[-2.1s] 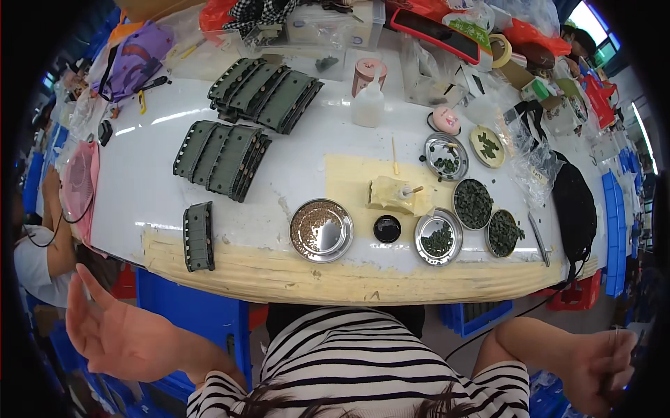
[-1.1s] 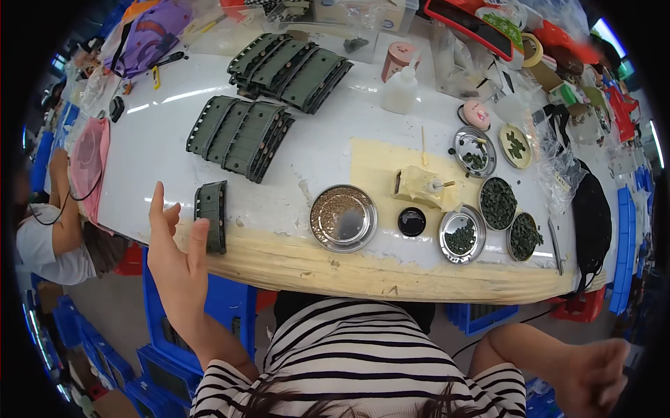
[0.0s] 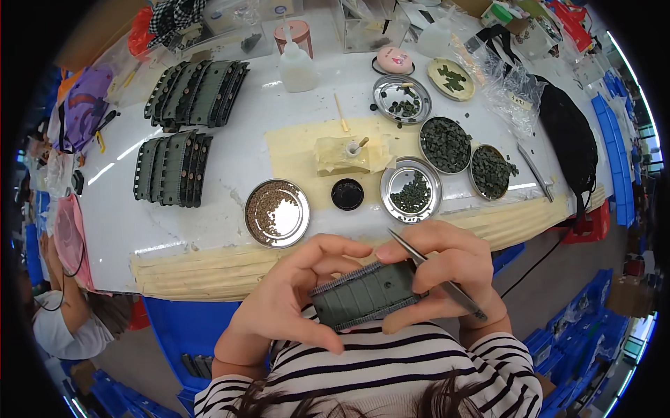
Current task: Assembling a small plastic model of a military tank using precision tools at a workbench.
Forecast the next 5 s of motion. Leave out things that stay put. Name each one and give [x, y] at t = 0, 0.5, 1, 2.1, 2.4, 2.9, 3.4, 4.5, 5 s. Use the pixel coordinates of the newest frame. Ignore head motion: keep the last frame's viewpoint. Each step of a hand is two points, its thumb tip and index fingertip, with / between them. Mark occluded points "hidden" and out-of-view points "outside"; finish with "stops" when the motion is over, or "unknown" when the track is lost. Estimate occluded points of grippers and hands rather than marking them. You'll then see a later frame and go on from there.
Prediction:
green model tank hull with tracks: [365, 296] [314, 258] [285, 254] [335, 238] [347, 244] [349, 243] [347, 242] [349, 244] [310, 233]
metal tweezers: [438, 275] [444, 255] [468, 185] [440, 242] [426, 268] [411, 288] [408, 288] [410, 287] [439, 219]
left hand: [340, 353]/[359, 243] [244, 265]/[290, 186] [288, 253]/[290, 209] [332, 237]/[345, 246] [319, 220]/[341, 243] [323, 227]/[347, 244] [324, 228]/[347, 245] [326, 231]/[350, 248] [296, 244]/[252, 179]
right hand: [391, 332]/[423, 285] [420, 302]/[420, 243] [429, 185]/[429, 174] [367, 257]/[359, 244] [371, 278]/[357, 245] [365, 296]/[350, 257] [362, 296]/[349, 260] [364, 298]/[348, 262] [392, 218]/[380, 207]

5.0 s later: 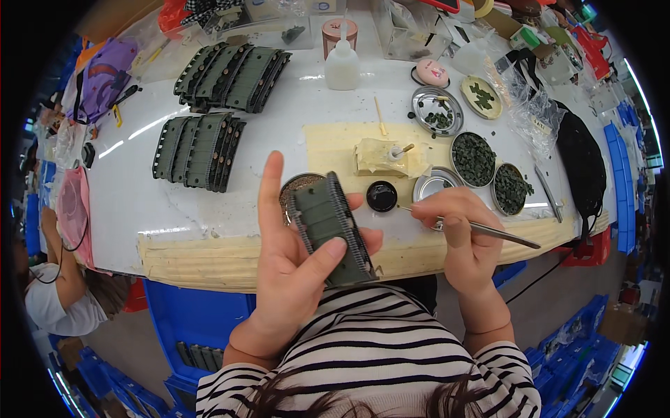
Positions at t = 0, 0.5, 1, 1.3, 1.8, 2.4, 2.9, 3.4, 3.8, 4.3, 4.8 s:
green model tank hull with tracks: [331, 231] [289, 226] [284, 223] [312, 219] [321, 220] [321, 221] [321, 223] [330, 222] [336, 227] [339, 230] [339, 214]
metal tweezers: [471, 227] [441, 213] [447, 217] [452, 255] [454, 242] [452, 244] [450, 258] [451, 280] [447, 289] [440, 293] [442, 295]
left hand: [337, 239]/[291, 169] [264, 225]/[274, 175] [261, 219]/[277, 181] [306, 215]/[310, 181] [313, 213]/[321, 185] [316, 214]/[323, 185] [316, 219]/[322, 185] [322, 223]/[333, 180] [325, 214]/[341, 185] [328, 214]/[347, 190] [327, 200]/[352, 174]
right hand: [428, 222]/[417, 210] [403, 203]/[400, 194] [409, 203]/[404, 194] [412, 250]/[394, 232] [407, 237]/[391, 224] [406, 240]/[392, 227] [402, 248]/[391, 235] [402, 270]/[394, 249] [397, 294]/[394, 260] [396, 294]/[391, 265] [401, 315]/[394, 267]

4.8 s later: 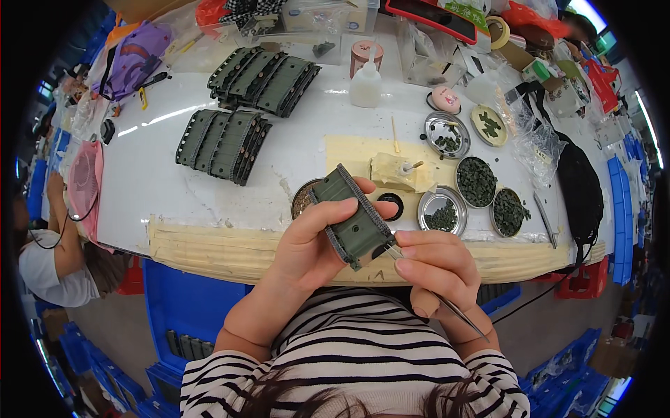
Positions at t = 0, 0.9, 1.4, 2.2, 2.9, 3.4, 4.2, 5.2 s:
green model tank hull with tracks: [351, 216] [349, 215] [350, 217] [261, 205] [253, 209] [324, 215] [360, 225] [362, 226]
metal tweezers: [438, 294] [429, 291] [429, 295] [402, 231] [359, 215] [425, 235] [413, 281] [417, 281]
left hand: [342, 202]/[366, 182] [344, 203]/[362, 182] [344, 205]/[364, 180] [257, 198]/[262, 168] [247, 203]/[234, 166] [329, 211]/[336, 225] [352, 205]/[367, 228] [356, 214]/[368, 227]
right hand: [399, 310]/[396, 265] [388, 283]/[392, 258] [389, 308]/[395, 263] [359, 230]/[358, 219] [325, 216]/[325, 210] [368, 231]/[359, 220] [378, 269]/[372, 240] [379, 265]/[375, 239]

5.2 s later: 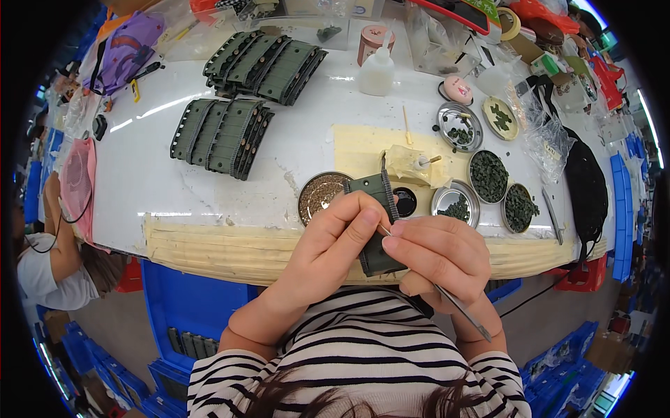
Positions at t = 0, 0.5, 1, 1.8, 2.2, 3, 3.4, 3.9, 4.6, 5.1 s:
green model tank hull with tracks: [376, 225] [324, 202] [314, 202] [345, 197] [347, 199] [352, 203] [353, 205] [346, 200] [343, 175] [351, 174]
metal tweezers: [437, 284] [460, 226] [457, 224] [456, 261] [454, 263] [436, 296] [437, 299] [483, 297] [473, 310] [460, 294]
left hand: [370, 212]/[382, 225] [321, 204]/[311, 152] [304, 192]/[301, 151] [330, 185]/[344, 162] unknown
right hand: [396, 267]/[394, 241] [428, 212]/[421, 204] [424, 210]/[419, 201] [428, 253]/[403, 231] [423, 255]/[401, 235] [395, 288]/[393, 259] [394, 299]/[396, 262] [477, 319]/[446, 271] [463, 310]/[434, 279] [403, 300]/[417, 247]

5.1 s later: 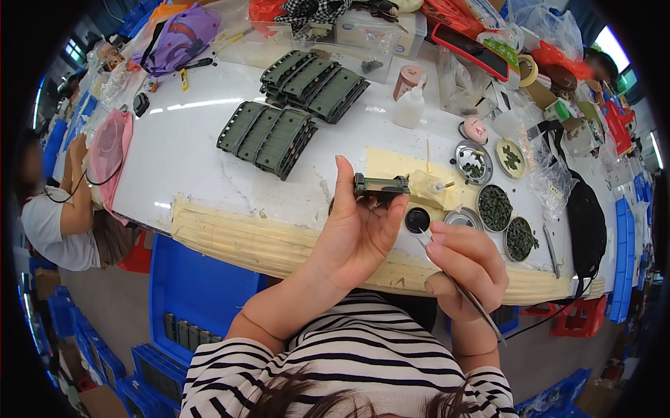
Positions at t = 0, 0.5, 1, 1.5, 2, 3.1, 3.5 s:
green model tank hull with tracks: [381, 187] [384, 205] [384, 211] [382, 214] [381, 213] [384, 201] [385, 204]
metal tweezers: [463, 288] [450, 286] [445, 289] [441, 292] [437, 294] [451, 283] [447, 287]
left hand: [330, 159]/[388, 184] [336, 171]/[379, 189] [334, 175]/[376, 185] [334, 180]/[372, 185] [334, 181]/[373, 187] [339, 167]/[385, 188] [339, 168]/[382, 185]
right hand: [415, 290]/[430, 247] [422, 259]/[415, 236] [420, 259]/[415, 235] [419, 263]/[415, 241] [418, 267]/[414, 243] [404, 269]/[425, 231] [402, 259]/[420, 230]

